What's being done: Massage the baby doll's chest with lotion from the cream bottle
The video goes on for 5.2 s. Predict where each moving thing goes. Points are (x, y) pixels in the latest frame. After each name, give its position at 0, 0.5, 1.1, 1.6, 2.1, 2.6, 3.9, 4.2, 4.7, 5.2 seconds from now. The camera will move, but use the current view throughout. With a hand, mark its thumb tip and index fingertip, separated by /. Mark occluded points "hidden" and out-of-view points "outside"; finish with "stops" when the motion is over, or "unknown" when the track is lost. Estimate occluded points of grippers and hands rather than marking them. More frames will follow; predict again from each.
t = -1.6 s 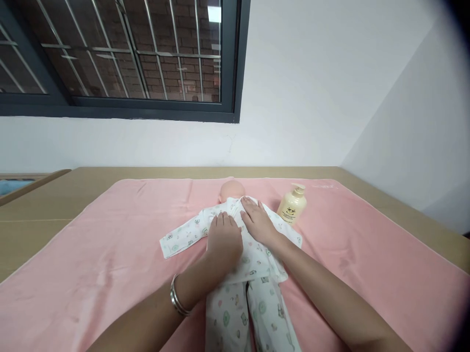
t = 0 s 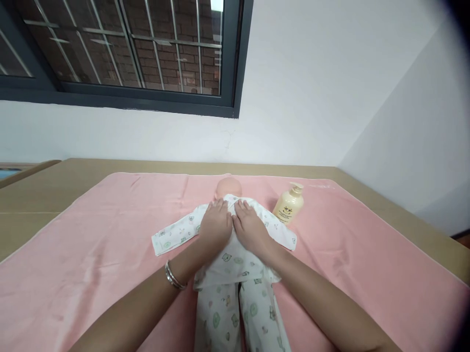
left hand: (228, 214)/(229, 203) (226, 214)/(229, 207) (226, 215)/(228, 203) (225, 214)/(222, 199) (227, 228)/(230, 218) (227, 213)/(224, 200) (218, 215)/(215, 200) (218, 215)/(215, 200) (254, 243)/(253, 226) (273, 172)/(282, 175)
right hand: (235, 217)/(233, 204) (235, 226)/(234, 211) (234, 218)/(237, 202) (235, 222)/(236, 208) (236, 215)/(236, 199) (233, 226)/(233, 212) (229, 230)/(224, 213) (233, 226)/(227, 209) (283, 184)/(278, 169) (293, 190)/(289, 181)

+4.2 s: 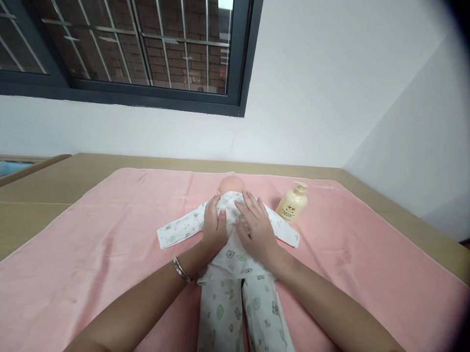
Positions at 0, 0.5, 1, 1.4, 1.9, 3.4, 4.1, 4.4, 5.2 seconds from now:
left hand: (223, 210)/(220, 196) (257, 238)/(257, 222) (278, 170)/(286, 174) (283, 182)/(312, 186) unknown
right hand: (238, 221)/(232, 205) (287, 182)/(282, 167) (297, 189)/(293, 180) (283, 193)/(279, 177) (237, 241)/(239, 193) (236, 210)/(237, 196) (240, 208)/(240, 196) (238, 216)/(238, 204) (239, 210)/(240, 195)

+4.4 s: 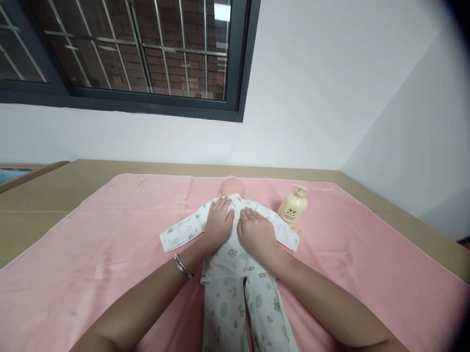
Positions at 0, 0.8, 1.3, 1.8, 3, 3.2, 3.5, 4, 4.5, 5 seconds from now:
left hand: (231, 210)/(232, 200) (232, 216)/(233, 205) (236, 221)/(237, 211) (229, 211)/(232, 202) (231, 214)/(232, 203) (231, 214)/(232, 204) (231, 215)/(233, 204) (232, 220)/(234, 208) (233, 215)/(234, 204) (232, 210)/(233, 201)
right hand: (240, 220)/(239, 208) (241, 214)/(241, 199) (242, 210)/(241, 197) (239, 216)/(238, 206) (238, 213)/(241, 199) (239, 214)/(241, 199) (240, 213)/(244, 198) (244, 211)/(242, 200) (244, 211)/(239, 203) (240, 220)/(240, 205)

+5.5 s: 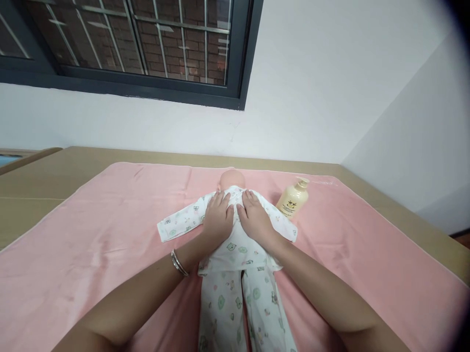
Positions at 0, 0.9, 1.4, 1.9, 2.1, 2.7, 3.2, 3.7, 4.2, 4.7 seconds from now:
left hand: (230, 206)/(230, 195) (229, 209)/(231, 197) (225, 211)/(225, 195) (224, 210)/(224, 194) (231, 211)/(225, 193) (281, 160)/(284, 166) (291, 184)/(295, 184) (236, 201)/(248, 195) (216, 181)/(248, 187) (264, 209)/(282, 209)
right hand: (239, 205)/(243, 192) (243, 209)/(242, 197) (237, 213)/(233, 196) (233, 219)/(225, 206) (245, 208)/(236, 198) (311, 176)/(306, 163) (303, 177)/(296, 178) (297, 180)/(292, 179) (227, 238)/(233, 192) (233, 253)/(233, 196)

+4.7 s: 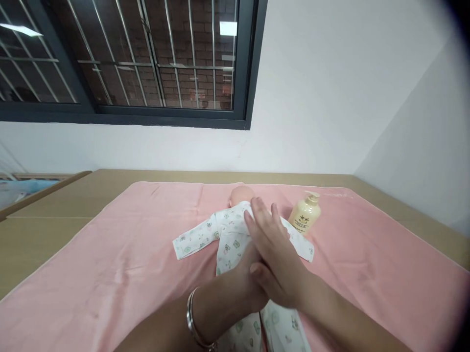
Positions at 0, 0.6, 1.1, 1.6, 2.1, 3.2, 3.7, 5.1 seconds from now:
left hand: (277, 225)/(295, 224) (233, 192)/(233, 185) (238, 218)/(241, 209) (240, 219)/(239, 206) (241, 219)/(240, 208) (244, 222)/(243, 209) (249, 232)/(249, 220) (254, 233)/(248, 218)
right hand: (252, 267)/(248, 213) (245, 273)/(231, 233) (244, 226)/(236, 212) (248, 224)/(241, 212) (248, 218)/(243, 208) (252, 227)/(247, 214) (255, 214)/(251, 203) (255, 216)/(253, 207)

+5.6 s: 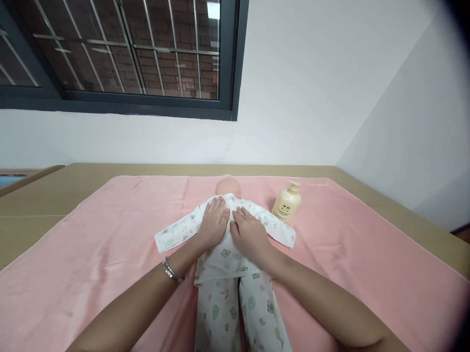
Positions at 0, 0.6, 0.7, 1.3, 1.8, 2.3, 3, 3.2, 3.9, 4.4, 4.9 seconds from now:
right hand: (233, 222)/(231, 210) (238, 209)/(238, 199) (238, 209)/(238, 199) (239, 209)/(238, 199) (236, 214)/(236, 203) (233, 220)/(232, 205) (237, 219)/(231, 216) (234, 215)/(231, 207) (239, 209)/(237, 200) (232, 220)/(226, 207) (231, 219)/(227, 205)

